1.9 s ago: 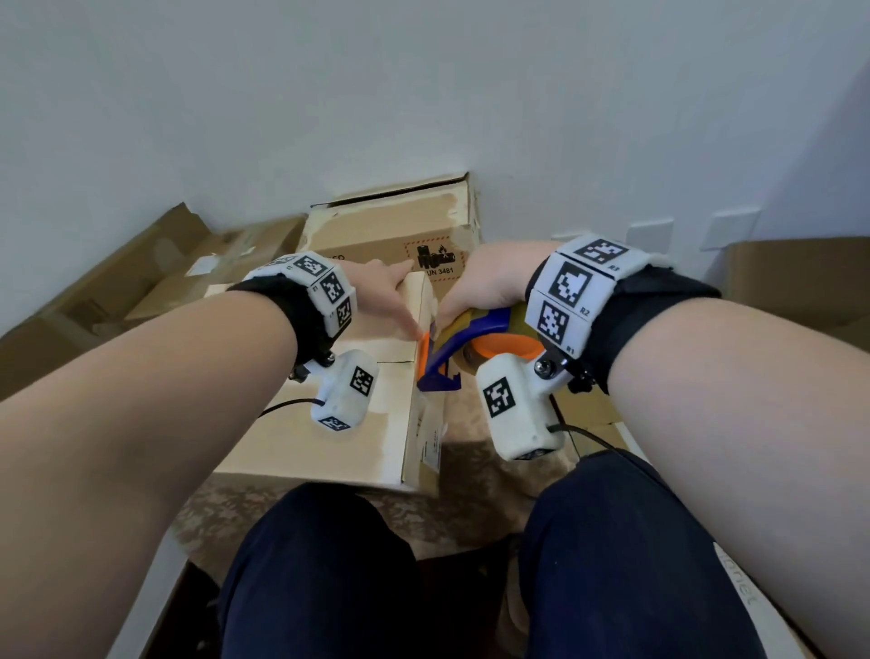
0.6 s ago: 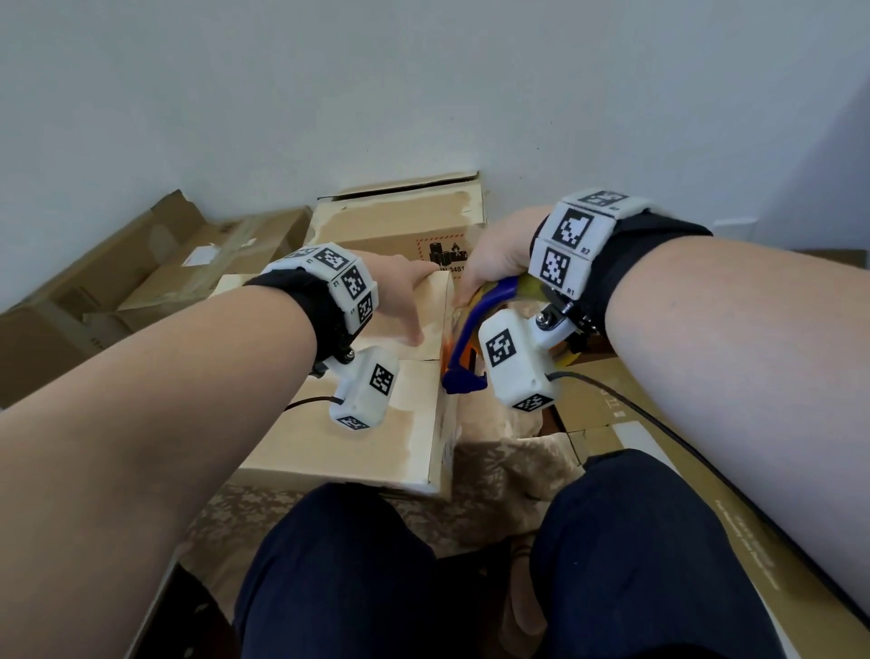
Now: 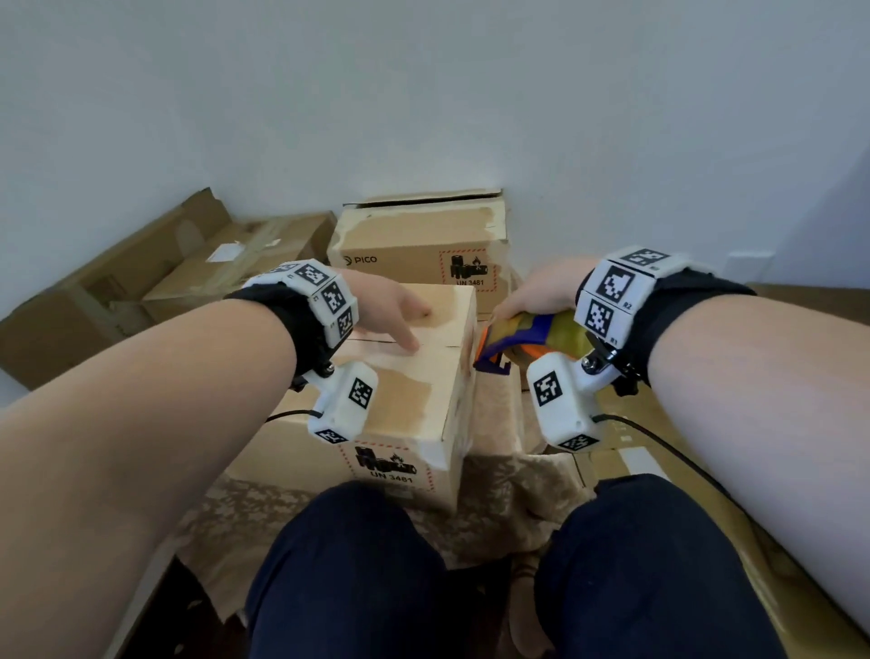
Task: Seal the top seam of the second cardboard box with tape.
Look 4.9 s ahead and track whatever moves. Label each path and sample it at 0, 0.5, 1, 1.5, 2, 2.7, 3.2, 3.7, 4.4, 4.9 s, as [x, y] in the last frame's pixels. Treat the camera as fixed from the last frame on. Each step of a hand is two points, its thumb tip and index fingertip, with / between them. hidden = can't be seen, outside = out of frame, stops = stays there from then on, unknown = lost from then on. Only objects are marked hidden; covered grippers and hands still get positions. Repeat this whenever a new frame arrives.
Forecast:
orange and blue tape dispenser: [527, 338] [486, 253] [404, 278] [409, 260] stops
PICO cardboard box with closed flaps: [381, 394] [351, 392] [362, 388] [391, 367] [393, 362] [392, 361] [386, 362] [386, 367] [373, 369] [369, 366]
left hand: [413, 348]/[424, 309] [323, 417]/[348, 332] [322, 424]/[354, 327] [394, 391]/[392, 310] [419, 382]/[409, 309] [419, 384]/[406, 310] [327, 360]/[271, 327] [309, 378]/[269, 326] [279, 412]/[256, 337] [258, 422]/[246, 335]
right hand: [495, 315]/[525, 325] [495, 228]/[510, 258] [403, 271]/[411, 266] [467, 285]/[465, 282] [466, 320]/[479, 318] [457, 322]/[479, 343] [457, 316]/[485, 298] [436, 324]/[470, 298] [336, 349]/[371, 312] [277, 351]/[309, 320]

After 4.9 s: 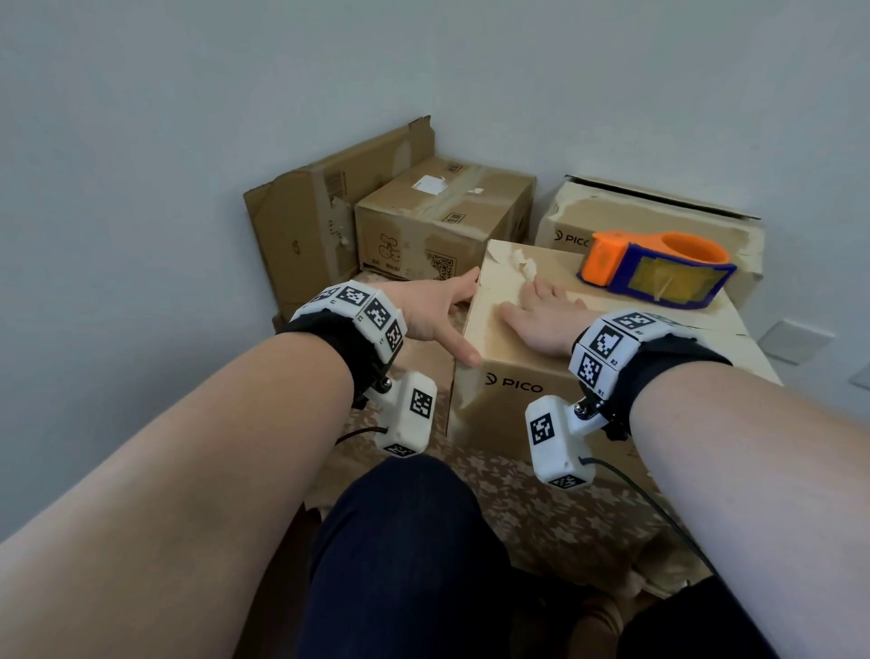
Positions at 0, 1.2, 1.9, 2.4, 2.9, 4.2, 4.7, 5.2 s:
PICO cardboard box with closed flaps: [591, 356] [576, 349] [579, 346] [574, 350] [586, 359] [604, 371] [601, 370] [616, 379]
left hand: [478, 368]/[467, 275] [447, 264]/[458, 286] [469, 267]/[493, 291] [470, 294]/[492, 307] [495, 378]/[497, 309] [576, 337]/[547, 300] [651, 408]/[594, 323] [658, 457]/[610, 343]
right hand: [501, 304]/[528, 284] [488, 293]/[498, 272] [483, 292]/[507, 290] [484, 295]/[496, 271] [526, 312]/[527, 305] [691, 392]/[691, 419] [731, 389]/[753, 383] [714, 383]/[742, 381]

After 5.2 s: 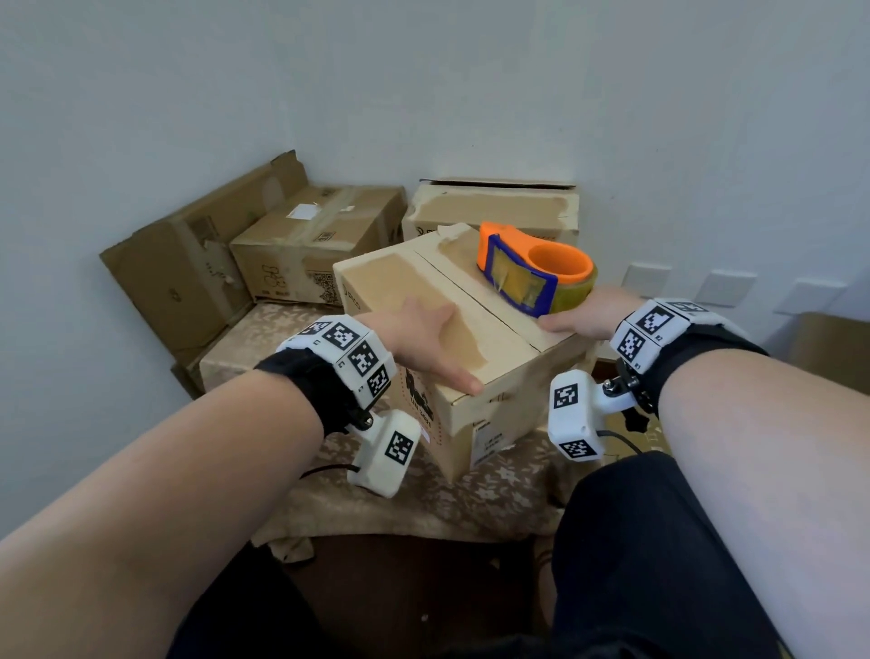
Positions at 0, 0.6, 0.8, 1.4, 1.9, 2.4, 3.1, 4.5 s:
orange and blue tape dispenser: [536, 272] [536, 272] [536, 272] [485, 264] [443, 248] [426, 260] [399, 262] [472, 312]
PICO cardboard box with closed flaps: [462, 340] [455, 335] [448, 334] [426, 328] [412, 326] stops
left hand: [481, 389]/[448, 311] [387, 373]/[420, 308] [379, 368]/[414, 308] [356, 357]/[388, 303] [355, 292]/[355, 278] [316, 229]/[354, 264] [304, 270]/[308, 265] [297, 331]/[295, 349]
right hand: [530, 323]/[560, 317] [497, 336]/[541, 336] [486, 335]/[532, 340] [445, 304]/[470, 284] [421, 231]/[433, 242] [432, 206]/[435, 227] [399, 205]/[404, 241] [429, 265]/[460, 299]

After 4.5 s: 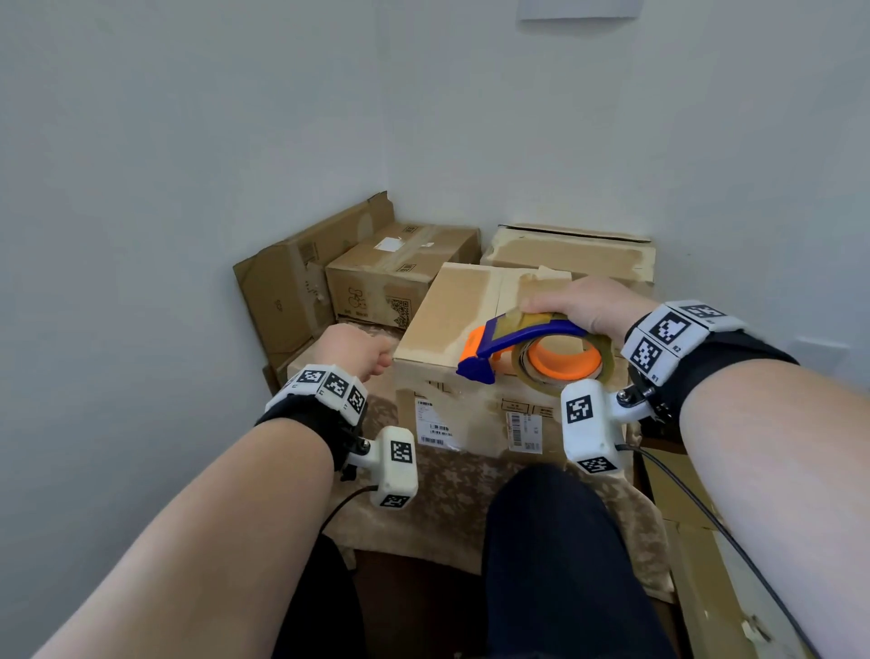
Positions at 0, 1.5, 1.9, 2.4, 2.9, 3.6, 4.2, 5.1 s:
orange and blue tape dispenser: [541, 349] [541, 351] [540, 354] [500, 355] [478, 372] [481, 367] stops
left hand: [389, 347]/[387, 361] [383, 345]/[389, 365] [385, 353]/[390, 369] [388, 360]/[388, 372] [388, 365]/[389, 377] [381, 380]/[388, 388] [372, 338]/[397, 354] [425, 392]/[429, 366]
right hand: [518, 301]/[545, 333] [518, 307]/[546, 329] [516, 311]/[545, 331] [505, 316]/[506, 320] [493, 376]/[435, 346] [482, 411]/[441, 358] [477, 402]/[445, 358] [472, 404]/[439, 355]

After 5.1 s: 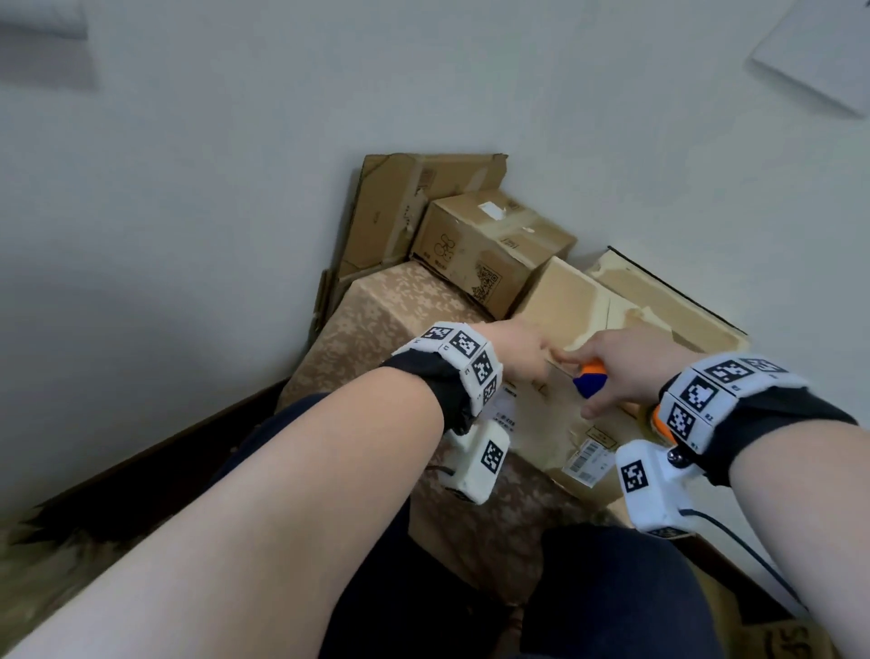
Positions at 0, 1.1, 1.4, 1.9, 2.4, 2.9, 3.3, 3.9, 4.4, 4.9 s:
orange and blue tape dispenser: [595, 379] [677, 408] [691, 417] [734, 438] [721, 438] [712, 435] [673, 406] [684, 412] [699, 434] [691, 437]
PICO cardboard box with closed flaps: [578, 364] [578, 364] [578, 364] [578, 364] [578, 364] [573, 366] [558, 346] [562, 345] [564, 348] [571, 349]
left hand: [535, 383]/[536, 358] [554, 416]/[573, 346] [554, 419]/[575, 347] [557, 417]/[576, 347] [584, 445]/[603, 358] [583, 409]/[616, 365] [551, 375]/[580, 335] [554, 373]/[586, 333] [551, 374]/[584, 336] [589, 415]/[627, 366]
right hand: [577, 417]/[550, 351] [699, 360]/[686, 385] [708, 376]/[693, 399] [739, 395]/[731, 427] [732, 397]/[724, 422] [724, 392]/[715, 416] [679, 361]/[692, 391] [700, 372]/[699, 403] [721, 398]/[703, 422] [716, 403]/[695, 424]

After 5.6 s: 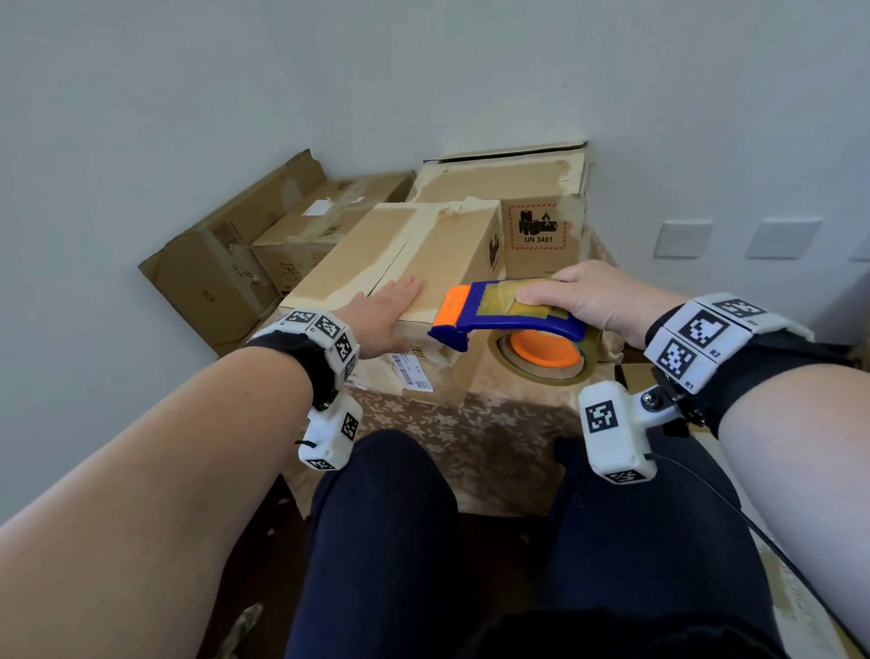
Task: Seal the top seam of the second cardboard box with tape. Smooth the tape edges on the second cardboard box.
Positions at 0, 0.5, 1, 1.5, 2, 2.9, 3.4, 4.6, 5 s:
orange and blue tape dispenser: [519, 326] [486, 333] [481, 342] [479, 351] [504, 371] [501, 363] [511, 378] [389, 241] [377, 248]
PICO cardboard box with closed flaps: [401, 291] [384, 296] [381, 295] [398, 287] [418, 285] [413, 285] [402, 290] [367, 297] [372, 301]
left hand: [412, 347]/[420, 278] [386, 347]/[400, 279] [416, 357]/[431, 278] [431, 358]/[429, 278] [421, 361]/[429, 279] [434, 329]/[425, 278] [427, 324]/[426, 275] [379, 355]/[413, 278] [382, 336]/[413, 279]
right hand: [508, 290]/[525, 314] [473, 296]/[496, 323] [476, 306]/[490, 331] [487, 326]/[484, 348] [515, 351]/[506, 365] [480, 319]/[515, 346] [499, 339]/[513, 357] [403, 249]/[408, 229] [420, 259]/[405, 257]

